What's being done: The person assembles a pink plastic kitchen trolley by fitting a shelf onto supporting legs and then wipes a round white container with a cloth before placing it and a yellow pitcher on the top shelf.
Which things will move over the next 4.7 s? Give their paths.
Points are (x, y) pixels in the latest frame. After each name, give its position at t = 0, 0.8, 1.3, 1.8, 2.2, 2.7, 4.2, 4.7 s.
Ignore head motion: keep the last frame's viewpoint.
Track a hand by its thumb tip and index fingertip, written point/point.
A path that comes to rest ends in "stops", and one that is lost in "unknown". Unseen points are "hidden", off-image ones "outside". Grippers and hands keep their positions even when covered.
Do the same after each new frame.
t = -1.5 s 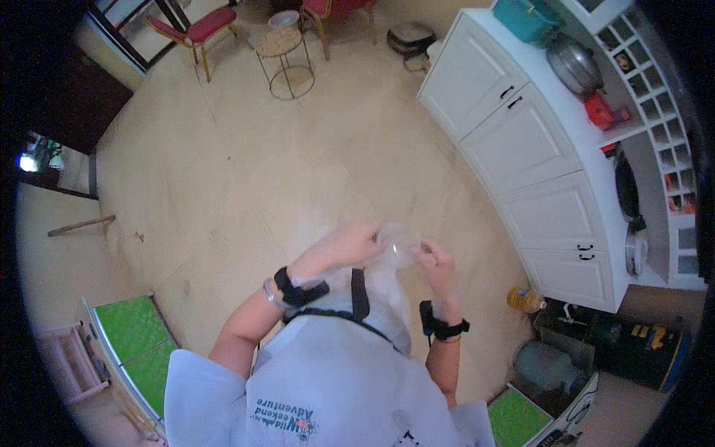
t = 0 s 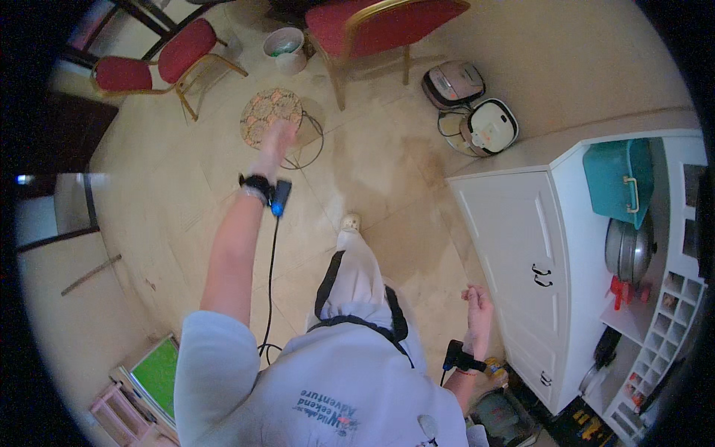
left hand: (279, 123)/(287, 121) (443, 222)/(438, 224) (479, 240)/(476, 238) (469, 345)/(469, 342) (416, 392)/(419, 389) (408, 392)/(410, 390) (247, 445)/(250, 443) (213, 427)/(211, 428)
right hand: (472, 288)/(468, 286) (461, 336)/(461, 334) (414, 347)/(411, 345) (357, 309)/(356, 305) (339, 325)/(337, 319) (309, 408)/(309, 404) (212, 414)/(213, 412) (198, 410)/(198, 408)

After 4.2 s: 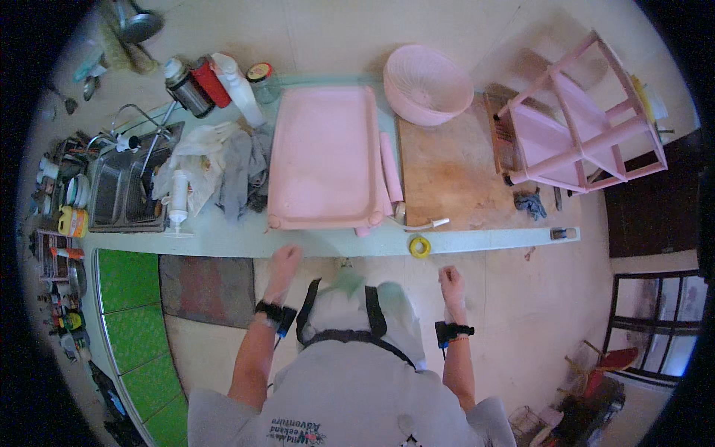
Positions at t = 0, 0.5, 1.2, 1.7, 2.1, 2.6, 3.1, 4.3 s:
clear tape roll: (400, 212) (394, 212) (385, 212) (378, 220) (388, 219) (382, 234) (395, 246) (396, 238)
yellow tape roll: (419, 246) (419, 246) (419, 246) (419, 246) (419, 246) (419, 246) (419, 246) (403, 239)
left hand: (299, 249)/(296, 253) (402, 218)/(398, 202) (386, 207)/(386, 199) (381, 211)/(380, 207) (390, 213)/(386, 206) (378, 229)/(375, 216) (395, 242)/(396, 239) (400, 241)/(392, 236)
right hand: (440, 267)/(439, 270) (461, 230)/(461, 231) (552, 152)/(555, 147) (552, 140)/(550, 146) stops

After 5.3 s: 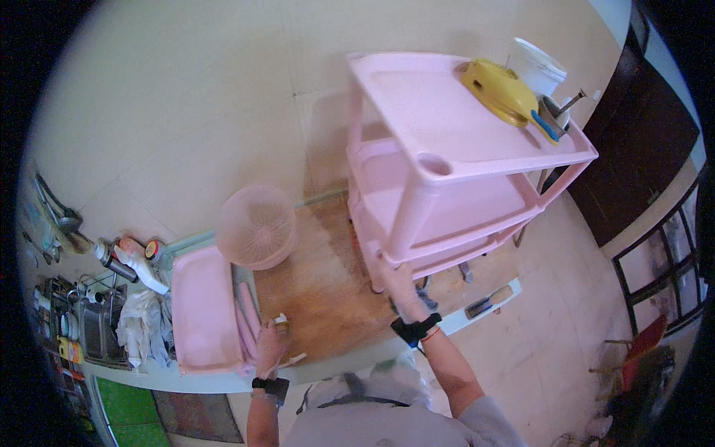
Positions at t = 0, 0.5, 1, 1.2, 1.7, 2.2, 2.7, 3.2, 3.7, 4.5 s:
yellow tape roll: (281, 326) (321, 330) (321, 330) (321, 330) (321, 330) (321, 330) (321, 330) (321, 330) (321, 330) hidden
pink three-tier trolley: (447, 179) (471, 186) (464, 201) (467, 201) (462, 196) (467, 191) (456, 194) (435, 210) (430, 196) (430, 198)
wooden-handled scrub brush: (488, 302) (488, 302) (488, 302) (483, 307) (482, 312) (449, 289) (447, 284) (440, 290) stops
left hand: (284, 330)/(275, 318) (386, 265)/(363, 247) (363, 270)/(360, 270) (365, 270)/(359, 268) (369, 268)/(351, 257) (373, 266)/(360, 257) (378, 266)/(372, 261) (390, 267)/(371, 256) (337, 375)/(325, 368) outside
right hand: (378, 252)/(379, 253) (434, 272)/(432, 266) (503, 302)/(502, 289) (489, 310)/(484, 299) (488, 308)/(485, 301) (460, 292)/(459, 285) (467, 281)/(463, 278) (448, 280)/(448, 276) (391, 278)/(387, 258) (372, 302)/(372, 289)

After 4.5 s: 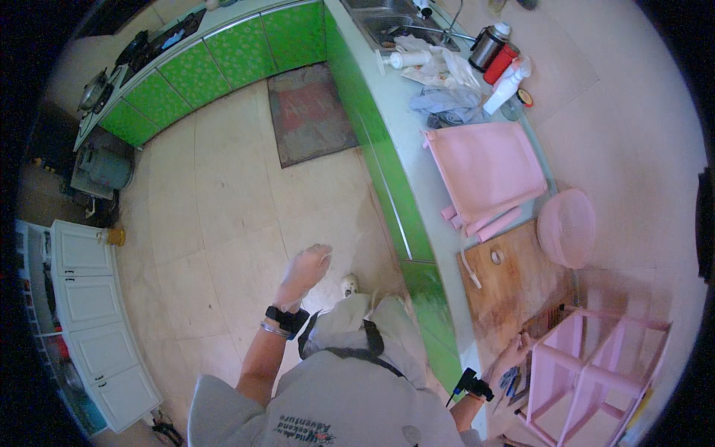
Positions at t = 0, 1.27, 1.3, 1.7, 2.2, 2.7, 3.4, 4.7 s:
left hand: (327, 254)/(328, 247) (244, 93)/(247, 93) (242, 90)/(245, 90) (254, 42)/(257, 44) (268, 58)/(269, 61) (281, 78)/(282, 79) (292, 60)/(295, 59) (278, 80)/(278, 85)
right hand: (517, 335)/(524, 332) (370, 50)/(371, 50) (366, 49)/(368, 48) (337, 22)/(338, 21) (311, 51)/(312, 52) (318, 98)/(318, 101) (310, 93)/(317, 83) (311, 84)/(313, 87)

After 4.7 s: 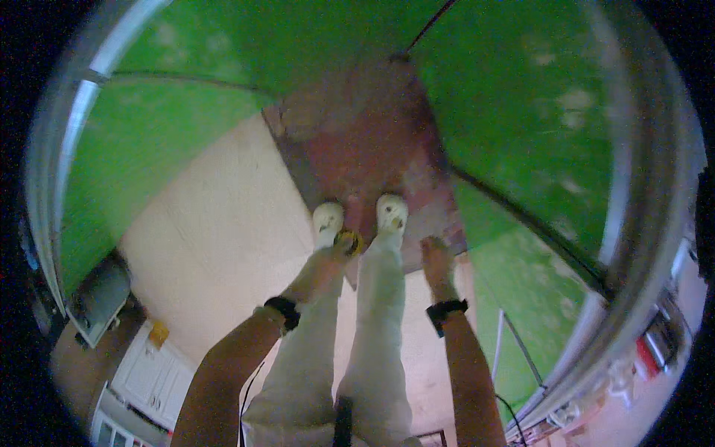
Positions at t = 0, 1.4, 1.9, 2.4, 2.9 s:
yellow tape roll: (347, 241) (553, 335) (563, 359) stops
left hand: (350, 254)/(351, 257) (539, 354)/(541, 347) (569, 370)/(569, 363) (539, 404)/(540, 399) (523, 422)/(523, 421)
right hand: (422, 241)/(424, 240) (513, 394)/(512, 391) (496, 401)/(496, 398) (461, 417)/(454, 419) (457, 441)/(449, 440)

